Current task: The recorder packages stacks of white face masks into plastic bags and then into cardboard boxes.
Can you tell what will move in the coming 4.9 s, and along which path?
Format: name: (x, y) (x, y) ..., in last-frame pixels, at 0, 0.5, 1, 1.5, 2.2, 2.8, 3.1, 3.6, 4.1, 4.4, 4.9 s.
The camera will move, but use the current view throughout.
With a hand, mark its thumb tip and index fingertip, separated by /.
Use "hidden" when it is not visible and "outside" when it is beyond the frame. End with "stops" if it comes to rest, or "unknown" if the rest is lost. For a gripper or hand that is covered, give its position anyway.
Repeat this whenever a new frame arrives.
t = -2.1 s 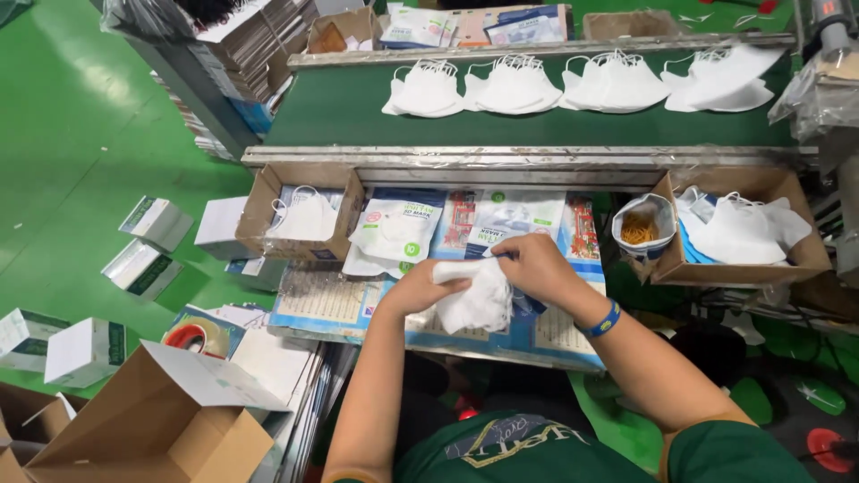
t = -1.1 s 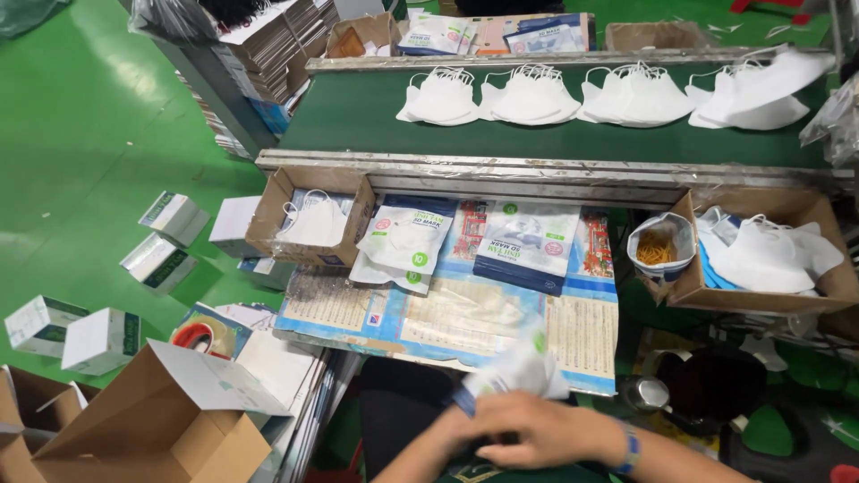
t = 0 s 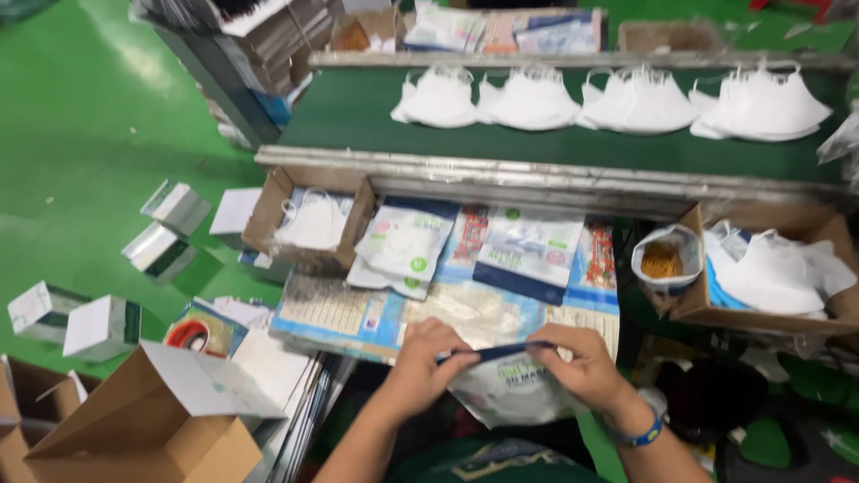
printed plastic mask bag: (507, 382) (521, 360) (387, 250) stops
stack of white face masks: (438, 102) (438, 102) (438, 102) (360, 79) (478, 317) (473, 349) (464, 384) (467, 366) (493, 346) (493, 355) (484, 350)
printed plastic mask bag: (529, 255) (529, 255) (529, 255) (529, 255) (529, 255) (529, 255) (529, 255) (529, 255) (513, 253) (505, 259) (500, 255)
left hand: (475, 361)/(470, 355) (476, 325)/(474, 321) (382, 137)/(354, 113) (361, 107)/(330, 97) (465, 330)/(457, 280) (471, 364)/(460, 310) (469, 364)/(464, 335) (450, 375)/(454, 338) (489, 337)/(500, 292) (493, 344)/(498, 294) (483, 338)/(491, 294)
right hand: (532, 354)/(525, 350) (560, 334)/(557, 328) (507, 355)/(506, 354) (499, 348)/(500, 350) (498, 328)/(499, 306) (481, 369)/(483, 333) (478, 370)/(474, 342) (490, 365)/(490, 351) (506, 293)/(511, 295) (506, 280)/(509, 279) (483, 273)/(474, 267)

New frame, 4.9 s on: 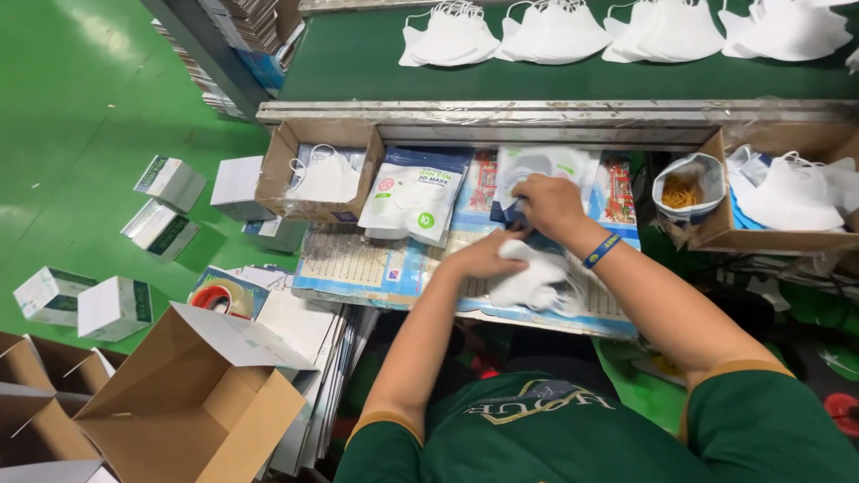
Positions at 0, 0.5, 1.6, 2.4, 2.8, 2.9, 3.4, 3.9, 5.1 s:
stack of white face masks: (534, 278) (480, 236) hidden hidden hidden hidden hidden hidden hidden
printed plastic mask bag: (544, 181) (570, 192) (526, 402) (490, 216) (410, 158) stops
stack of white face masks: (450, 39) (450, 39) (450, 39) (450, 39) (450, 39) (368, 37) (395, 39) (531, 222) (537, 265)
left hand: (524, 272)/(528, 229) (486, 233)/(487, 221) (523, 418)/(535, 404) (458, 183)/(446, 184) (387, 63)/(349, 50) (372, 45)/(332, 44) (389, 24)/(373, 14) (500, 235)/(493, 182) (506, 278)/(512, 244)
right hand: (524, 202)/(514, 197) (506, 237)/(508, 206) (512, 401)/(496, 379) (519, 169)/(518, 170) (464, 193)/(463, 167) (475, 187)/(468, 175) (515, 142)/(515, 124) (532, 236)/(539, 208) (529, 292)/(521, 265)

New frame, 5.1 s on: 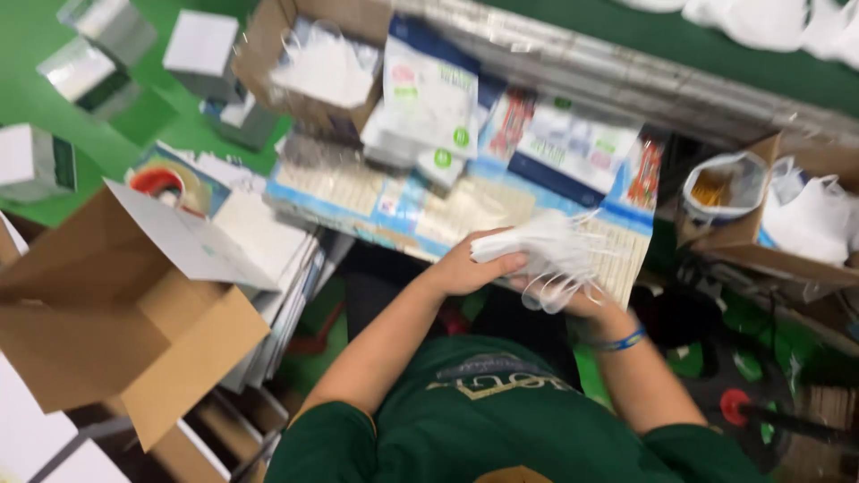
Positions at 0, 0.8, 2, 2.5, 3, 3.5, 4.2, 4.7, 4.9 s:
stack of white face masks: (544, 252) (530, 255) (551, 247) (501, 232) (489, 245) (486, 240) hidden hidden hidden
printed plastic mask bag: (574, 152) (557, 153) (551, 140) (584, 197) (580, 208) (566, 246) (515, 308) (456, 145) (433, 95)
left hand: (520, 271)/(532, 232) (527, 242)/(542, 192) (553, 244)/(555, 206) (491, 221)/(494, 198) (495, 238)/(490, 231) (494, 255)/(504, 248) (501, 297)/(498, 254) (434, 106)/(386, 74) (433, 106)/(389, 70)
right hand: (531, 281)/(527, 250) (542, 207)/(540, 202) (537, 172)/(533, 161) (540, 206)/(535, 186) (518, 233)/(523, 199) (505, 262)/(516, 226) (528, 300)/(523, 291) (502, 100)/(514, 97) (452, 103)/(472, 98)

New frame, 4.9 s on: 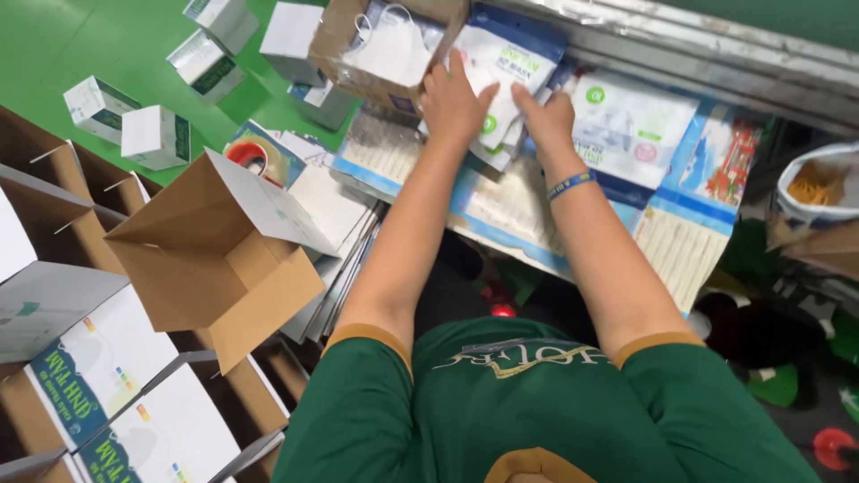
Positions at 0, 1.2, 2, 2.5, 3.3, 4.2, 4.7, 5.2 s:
bunch of filled mask bags: hidden (525, 144) (300, 246) (144, 247) (217, 244) (253, 257) (263, 246) (273, 244)
left hand: (498, 88)/(453, 48) (501, 198)/(474, 131) (248, 276)/(288, 228) (82, 290)/(103, 236) (150, 248)/(175, 231) (230, 251)/(233, 214) (249, 226)/(246, 193) (249, 237)/(245, 230)
right hand: (520, 83)/(543, 77) (536, 202)/(536, 160) (352, 351)/(314, 255) (454, 274)/(434, 250) (418, 283)/(410, 271) (292, 237)/(266, 211) (298, 227)/(271, 202) (290, 237)/(265, 206)

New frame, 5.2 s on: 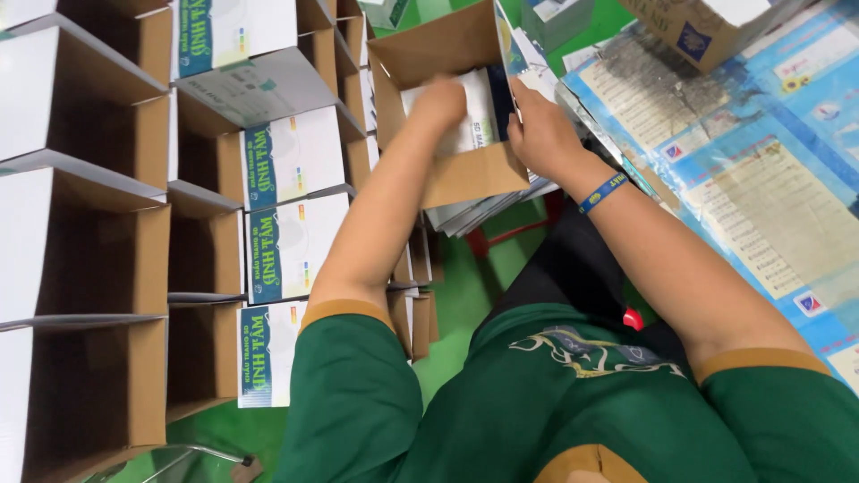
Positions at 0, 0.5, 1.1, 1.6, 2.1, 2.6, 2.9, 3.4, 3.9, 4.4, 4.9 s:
bunch of filled mask bags: (463, 118) (468, 113) (457, 73) (462, 82) (457, 91) (452, 99) stops
stack of white face masks: hidden hidden hidden hidden hidden outside outside (799, 243) (733, 240) (773, 253) (749, 214)
left hand: (458, 98)/(457, 90) (465, 74)/(469, 77) outside (486, 103)/(481, 51) outside outside outside (747, 249)/(852, 139) (719, 242)/(764, 194) (727, 250)/(777, 204) (744, 220)/(754, 200)
right hand: (514, 115)/(514, 73) (517, 112)/(515, 70) (520, 109)/(520, 64) (526, 116)/(531, 70) (802, 314)/(792, 303) (755, 334)/(749, 327) (833, 323)/(820, 314) (785, 262)/(820, 226) (738, 253)/(762, 227) (740, 259)/(764, 239) outside

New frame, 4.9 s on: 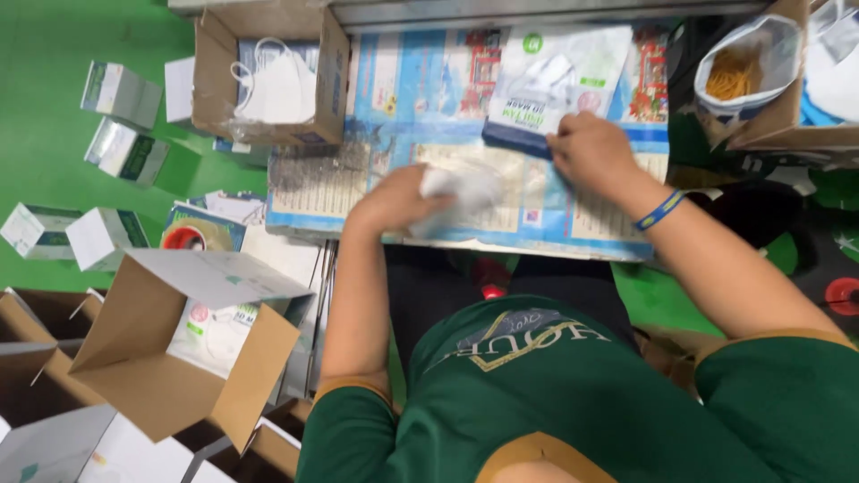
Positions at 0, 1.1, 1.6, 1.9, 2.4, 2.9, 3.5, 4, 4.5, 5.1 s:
stack of white face masks: (459, 196) (497, 168) hidden hidden hidden hidden hidden hidden hidden hidden
printed plastic mask bag: (553, 91) (602, 92) (524, 178) (545, 276) (509, 244) (403, 101) stops
stack of white face masks: hidden hidden hidden hidden hidden hidden outside (518, 157) (501, 221) (473, 207)
left hand: (459, 206)/(454, 182) (487, 160)/(487, 145) (503, 215)/(519, 198) (523, 294)/(526, 278) (485, 228)/(474, 211) (420, 40)/(400, 8) outside (505, 198)/(467, 107) (491, 215)/(482, 173) (475, 214)/(470, 193)
right hand: (556, 149)/(551, 140) (523, 130)/(518, 111) (486, 233)/(463, 195) (515, 273)/(493, 243) (508, 210)/(503, 205) (558, 136)/(556, 130) (535, 181)/(535, 181) (529, 190)/(524, 156) (503, 218)/(508, 183) (537, 149)/(541, 146)

